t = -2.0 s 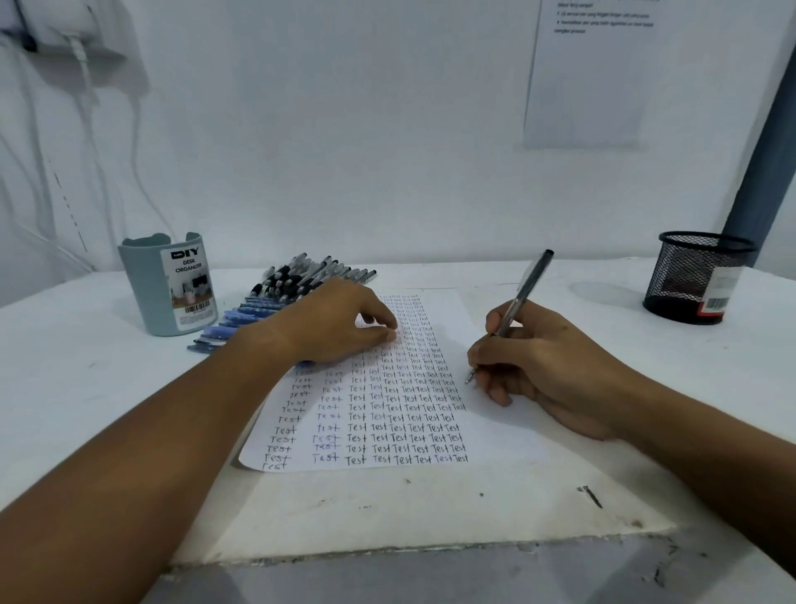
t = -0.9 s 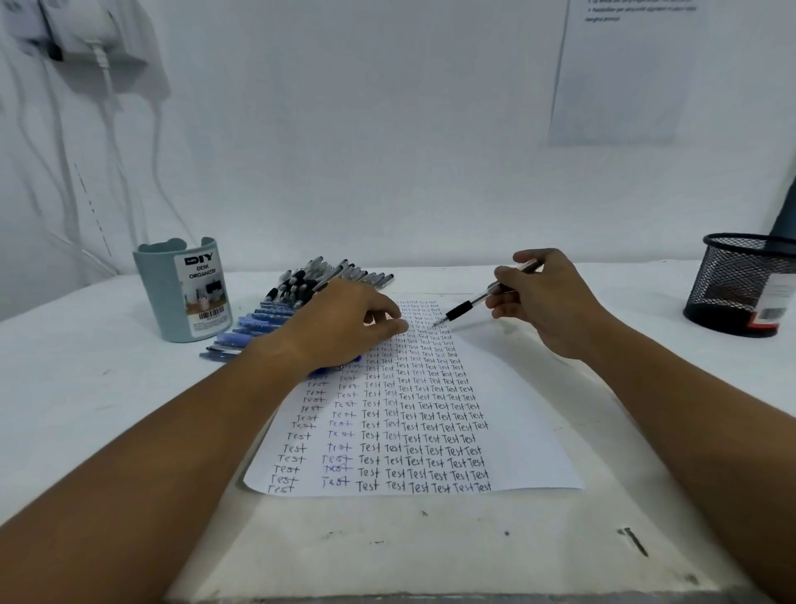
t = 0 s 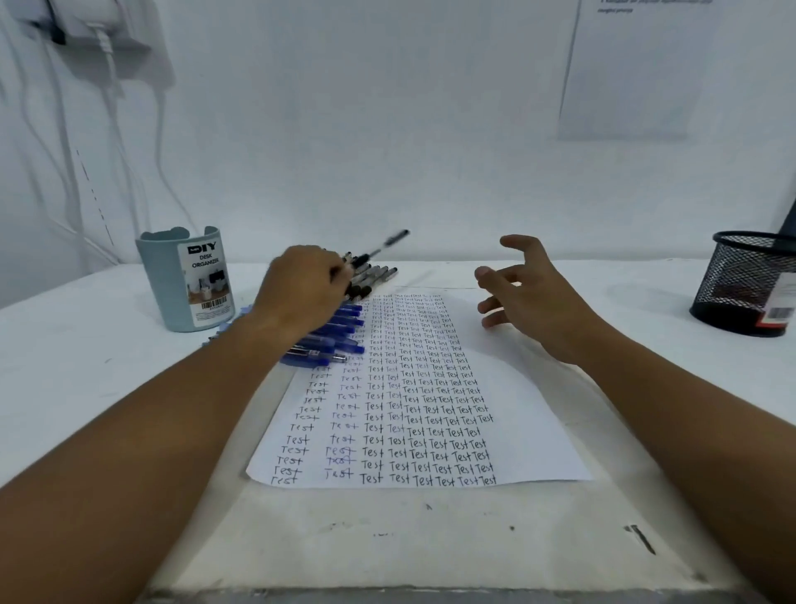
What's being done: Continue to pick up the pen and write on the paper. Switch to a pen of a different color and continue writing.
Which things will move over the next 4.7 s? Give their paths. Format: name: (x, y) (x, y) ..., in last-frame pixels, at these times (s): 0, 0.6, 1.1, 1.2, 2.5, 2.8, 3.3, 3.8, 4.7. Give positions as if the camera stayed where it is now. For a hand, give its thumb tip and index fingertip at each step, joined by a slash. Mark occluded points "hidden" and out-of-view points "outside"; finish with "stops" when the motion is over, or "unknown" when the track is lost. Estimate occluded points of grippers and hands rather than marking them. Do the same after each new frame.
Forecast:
black grip pen: (376, 252) (314, 261) hidden hidden hidden hidden hidden hidden hidden
blue retractable pen: (298, 361) (298, 361) (298, 361) (298, 361) (409, 347) (453, 341) (544, 307) (535, 299) (540, 343)
left hand: (350, 260)/(346, 276) (316, 265)/(305, 280) (315, 268)/(305, 275) (311, 262)/(302, 270) (323, 274)/(317, 273) (341, 287)/(337, 285) (365, 305)/(366, 300) (383, 318)/(383, 312) (448, 373)/(449, 356)
right hand: (476, 267)/(495, 240) (462, 285)/(464, 262) (401, 324)/(391, 315) (375, 331)/(363, 325) (459, 321)/(443, 323) (496, 315)/(481, 306) (524, 266)/(515, 255) (513, 264)/(516, 262) (498, 404)/(520, 366)

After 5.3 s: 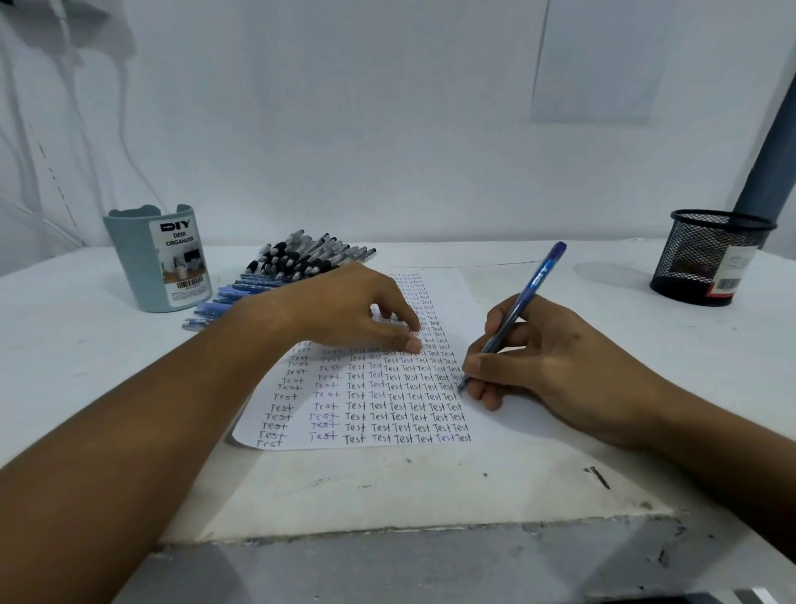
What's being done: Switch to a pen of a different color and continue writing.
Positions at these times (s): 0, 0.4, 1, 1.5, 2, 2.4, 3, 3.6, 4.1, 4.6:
blue retractable pen: (512, 316) (516, 315) (527, 311) (524, 314) (502, 257) (480, 233) (483, 241) (489, 251) (491, 249) (502, 253)
left hand: (426, 344)/(425, 329) (426, 344)/(427, 329) (427, 344)/(427, 330) (425, 342)/(424, 328) (380, 296)/(387, 292) (358, 293)/(364, 286) (321, 305)/(335, 307) (305, 299)/(327, 298) (307, 295)/(322, 297) (298, 313)/(311, 312)
right hand: (471, 365)/(490, 337) (473, 367)/(490, 335) (480, 364)/(497, 331) (477, 364)/(493, 334) (495, 236)/(489, 273) (471, 218)/(474, 229) (509, 253)/(509, 250) (501, 265)/(496, 245) (497, 264)/(501, 249) (480, 258)/(488, 243)

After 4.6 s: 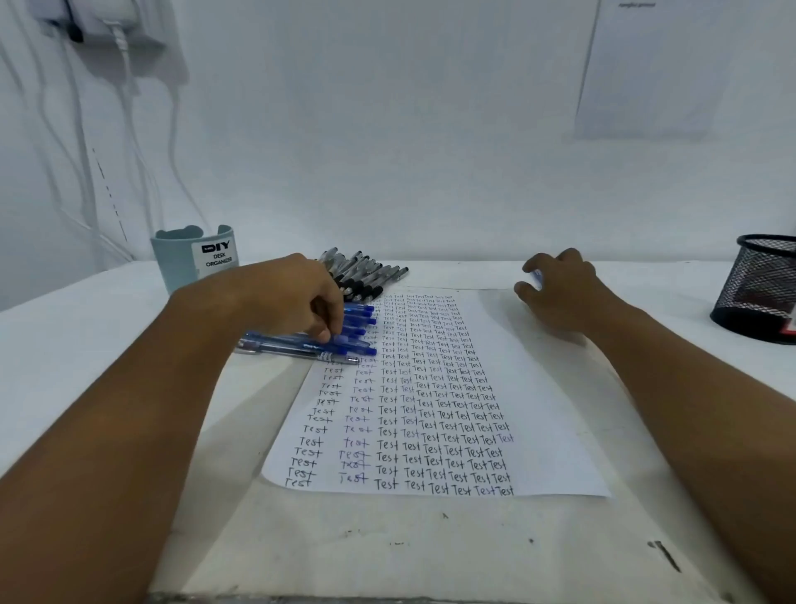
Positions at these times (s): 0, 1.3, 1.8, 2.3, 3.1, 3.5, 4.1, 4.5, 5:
translucent blue stick pen: hidden (422, 260) (443, 250) (541, 266) (569, 362) (566, 365) (568, 364) stops
translucent blue pen cap: hidden (372, 276) (374, 287) (376, 297) (421, 343) stops
left hand: (329, 337)/(342, 338) (401, 271)/(399, 282) (419, 258)/(414, 273) (406, 304)/(394, 308) (467, 375)/(470, 356) stops
right hand: (518, 283)/(527, 266) (481, 241)/(475, 241) (465, 227)/(455, 243) (521, 265)/(524, 261) (519, 423)/(542, 391) (516, 425)/(539, 395) (518, 425)/(541, 393) (522, 427)/(546, 395) (525, 418)/(549, 391)

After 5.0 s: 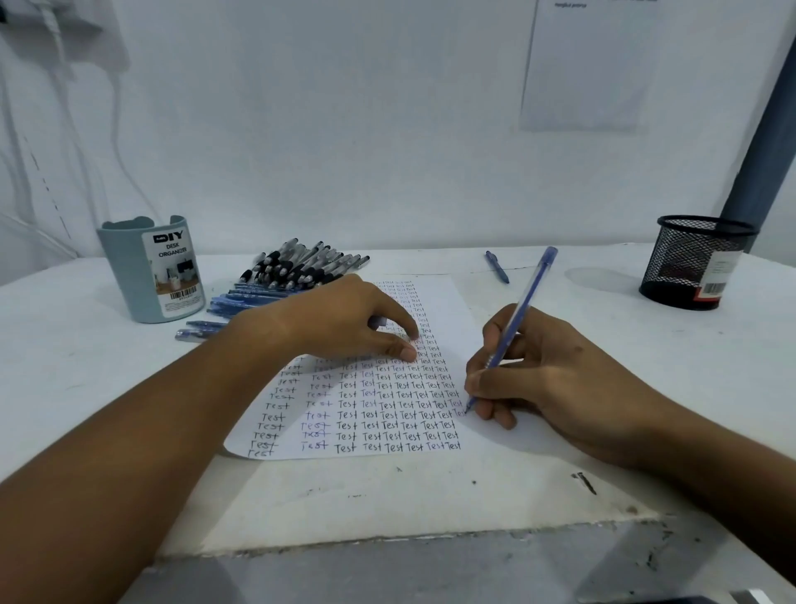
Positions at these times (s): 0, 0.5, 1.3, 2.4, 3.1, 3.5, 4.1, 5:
translucent blue stick pen: (511, 329) (499, 241) (474, 245) (447, 246) (496, 209) (504, 252) (499, 266) (496, 262)
translucent blue pen cap: (374, 323) (382, 287) (387, 283) (396, 267) (486, 251) hidden hidden hidden
clear gel pen: (270, 332) (270, 332) (270, 332) (270, 332) (270, 332) (270, 332) (270, 332) (246, 329)
left hand: (422, 349)/(428, 328) (384, 288)/(401, 282) (400, 299)/(387, 283) (375, 276)/(378, 265) (326, 311)/(329, 305) (309, 323)/(310, 316) (298, 341)/(305, 332) (280, 349)/(288, 338)
right hand: (472, 381)/(491, 355) (471, 258)/(470, 264) (470, 245)/(479, 247) (449, 252)/(452, 248) (494, 209)/(492, 219) (520, 256)/(526, 258) (532, 282)/(523, 282) (510, 274)/(499, 280)

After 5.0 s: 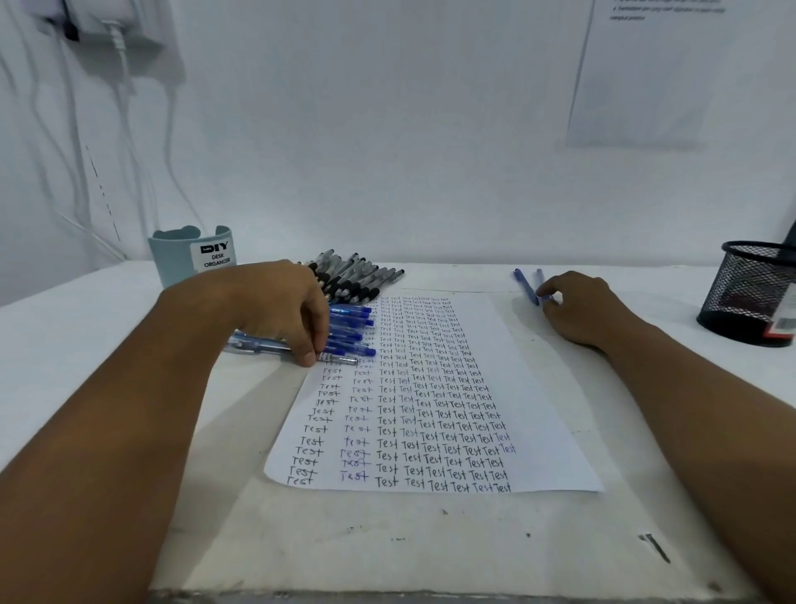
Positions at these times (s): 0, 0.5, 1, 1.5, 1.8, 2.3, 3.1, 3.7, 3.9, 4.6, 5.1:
clear gel pen: (292, 351) (328, 319) (418, 291) (427, 275) (443, 265) (580, 272) (582, 373) stops
clear pen cap: hidden hidden hidden hidden (388, 279) (400, 305) (421, 351) stops
left hand: (317, 365)/(326, 355) (356, 313)/(365, 307) (417, 287)/(428, 284) (410, 280)/(409, 292) (427, 272)/(424, 281) (418, 316)/(409, 320) (471, 394)/(480, 363) stops
right hand: (553, 296)/(540, 301) (544, 288)/(537, 288) (461, 278)/(457, 267) (483, 260)/(478, 254) (479, 249)/(468, 253) (565, 253)/(558, 270) (517, 432)/(539, 405) (516, 430)/(538, 405) (523, 431)/(545, 401) (524, 436)/(549, 406) (528, 432)/(552, 404)

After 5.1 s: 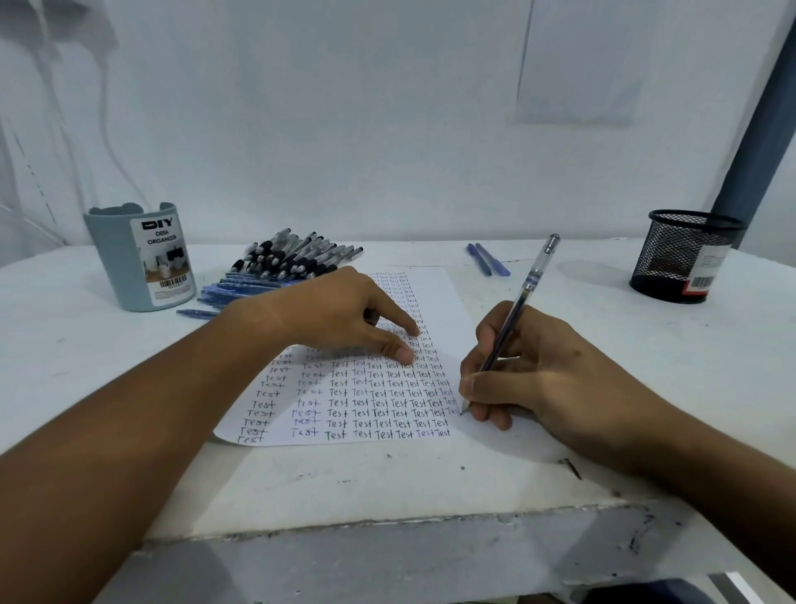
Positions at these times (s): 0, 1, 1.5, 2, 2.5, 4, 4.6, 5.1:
clear gel pen: (510, 323) (489, 236) (484, 240) (454, 248) (452, 218) hidden hidden hidden
clear pen cap: (371, 316) (390, 278) (394, 274) (400, 264) (407, 247) hidden hidden hidden
blue pen with dark blue end: hidden hidden hidden hidden hidden (249, 320) (318, 271) (365, 258)
left hand: (419, 353)/(430, 329) (375, 275)/(387, 275) (388, 277)/(391, 280) (391, 267)/(389, 274) (395, 252)/(392, 266) (277, 332)/(289, 320) (313, 255)/(338, 259) (363, 253)/(362, 252)
right hand: (466, 382)/(487, 355) (469, 242)/(495, 227) (467, 245)/(488, 230) (458, 246)/(468, 235) (426, 237)/(417, 241) (493, 266)/(497, 269) (450, 258)/(444, 251) (387, 261)/(385, 253)

